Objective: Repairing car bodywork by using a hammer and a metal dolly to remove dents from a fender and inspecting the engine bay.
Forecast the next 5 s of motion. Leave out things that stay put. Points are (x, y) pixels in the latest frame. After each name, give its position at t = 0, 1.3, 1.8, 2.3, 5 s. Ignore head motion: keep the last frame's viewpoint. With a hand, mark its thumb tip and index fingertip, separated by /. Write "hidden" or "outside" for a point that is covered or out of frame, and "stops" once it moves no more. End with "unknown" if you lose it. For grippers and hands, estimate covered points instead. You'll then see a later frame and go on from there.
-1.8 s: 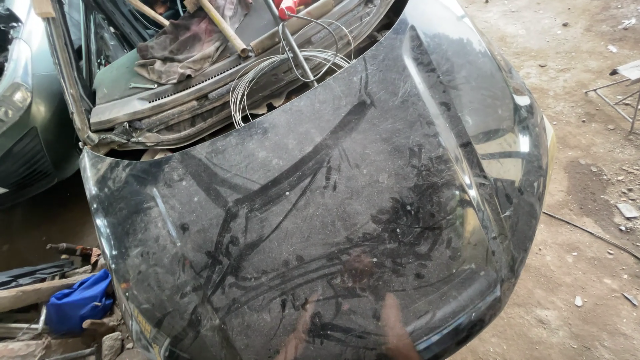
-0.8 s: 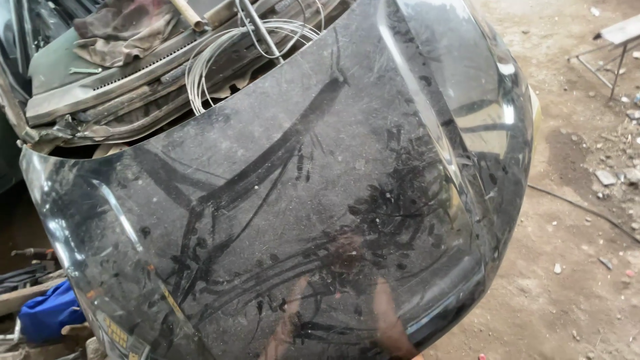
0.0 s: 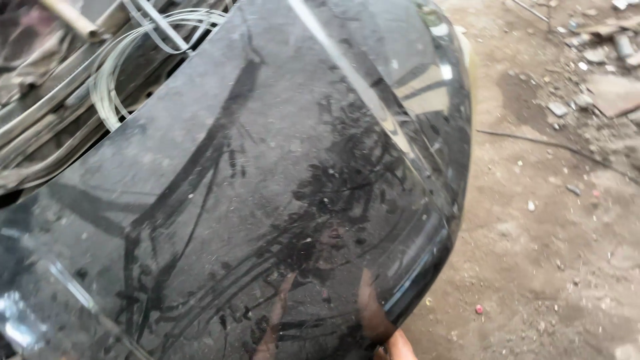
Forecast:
dusty black car hood: (250, 195) (153, 262) outside hidden hidden
right hand: (372, 277)/(354, 273) (345, 352)/(368, 337) unknown

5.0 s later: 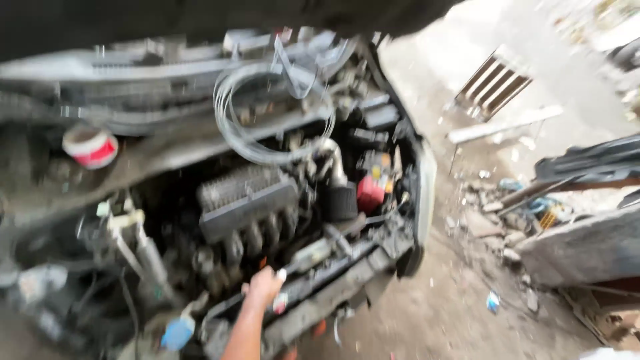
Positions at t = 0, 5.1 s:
left hand: (282, 274)/(271, 276) outside/(332, 355)

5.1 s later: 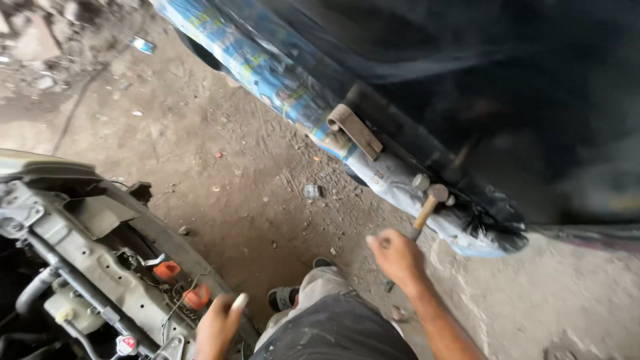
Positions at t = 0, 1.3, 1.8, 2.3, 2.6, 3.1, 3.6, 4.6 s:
ball-peen hammer with wooden handle: (422, 218) (357, 196) (316, 304) outside outside outside outside outside
flat metal dolly with curled end: (354, 131) (317, 204) outside outside outside outside outside outside
left hand: (242, 299)/(234, 299) (316, 183)/(314, 176) outside outside outside outside outside outside
right hand: (368, 242)/(380, 242) (364, 205)/(359, 200) unknown

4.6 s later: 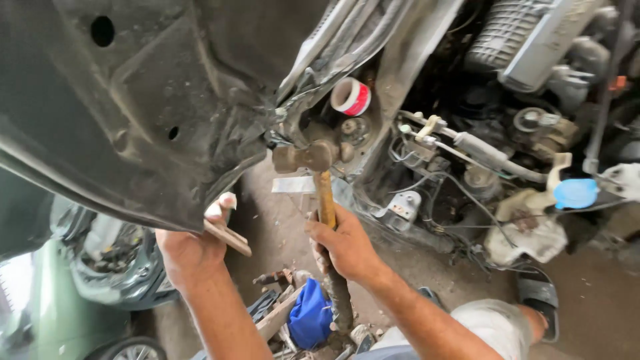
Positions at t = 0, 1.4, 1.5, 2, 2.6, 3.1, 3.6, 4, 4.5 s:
ball-peen hammer with wooden handle: (328, 222) (303, 227) (300, 226) (431, 186) (460, 195) (336, 219) (368, 238) (310, 262) (274, 242)
flat metal dolly with curled end: (218, 230) (221, 205) (220, 208) (216, 204) (216, 205) (219, 199) (211, 195) (233, 216) (208, 184)
left hand: (185, 202)/(198, 195) (146, 155)/(155, 135) (153, 154)/(161, 134) (190, 178)/(196, 162) (190, 154)/(197, 139) (165, 89)/(178, 72) (154, 76)/(167, 59) (158, 72)/(179, 46) (155, 72)/(178, 60)
right hand: (308, 225)/(314, 227) (305, 215)/(284, 236) (301, 212)/(282, 234) (414, 162)/(396, 179) (458, 169)/(452, 190) (313, 215)/(320, 226) (360, 214)/(358, 230) (280, 225)/(289, 236) (258, 239)/(260, 248)

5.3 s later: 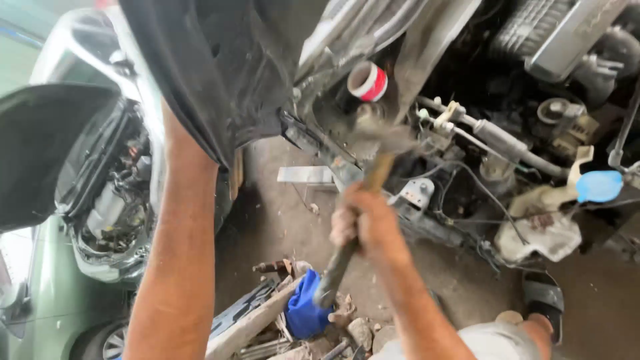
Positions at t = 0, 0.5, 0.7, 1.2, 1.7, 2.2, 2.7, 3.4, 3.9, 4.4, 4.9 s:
ball-peen hammer with wooden handle: (360, 210) (326, 236) (428, 197) (392, 198) (339, 231) (326, 227) (436, 203) (397, 206) (448, 199) (381, 206) (334, 238)
flat metal dolly with curled end: (236, 175) (231, 180) (228, 182) (239, 181) (238, 192) (233, 173) (228, 142) (235, 146) (236, 143) (248, 136) (257, 142)
left hand: (183, 79)/(198, 70) (184, 68)/(197, 48) (177, 71)/(190, 50) (196, 71)/(218, 56) (181, 51)/(208, 42) (189, 59)/(205, 58) (203, 47)/(220, 53) (202, 64)/(221, 66) (215, 67)/(230, 78) (224, 78)/(237, 79) (235, 94)/(244, 89)
right hand: (351, 206)/(354, 215) (301, 215)/(306, 221) (409, 179)/(414, 195) (384, 181)/(389, 194) (318, 213)/(321, 220) (312, 216)/(318, 219) (421, 177)/(419, 197) (383, 187)/(385, 199) (436, 174)/(437, 195) (361, 194)/(365, 204) (318, 223)/(327, 231)

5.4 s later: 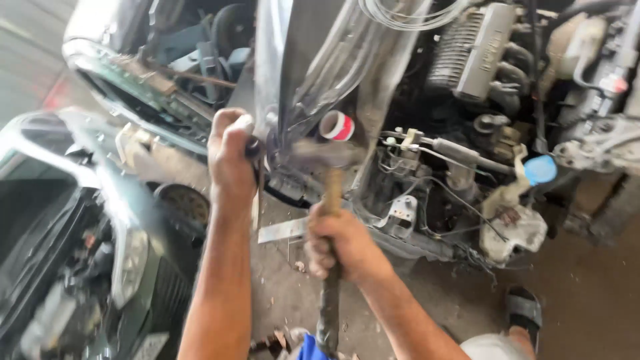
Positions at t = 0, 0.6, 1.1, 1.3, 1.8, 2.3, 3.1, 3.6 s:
ball-peen hammer with wooden handle: (331, 230) (312, 232) (298, 224) (324, 222) (301, 234) (305, 233) (321, 208) (359, 190)
flat metal dolly with curled end: (256, 165) (247, 163) (232, 156) (243, 159) (245, 166) (252, 175) (243, 200) (243, 199)
left hand: (236, 112)/(242, 107) (218, 111)/(230, 112) (215, 111)/(226, 108) (214, 122)/(227, 119) (225, 126)/(236, 127) (239, 134)/(248, 129) (191, 159)/(186, 141) (191, 159)/(188, 140)
right hand: (312, 215)/(322, 222) (294, 219)/(303, 224) (288, 222)/(290, 229) (309, 216)/(316, 219) (284, 229)/(292, 233) (284, 236)/(293, 236) (299, 206)/(307, 213) (345, 182)/(348, 189)

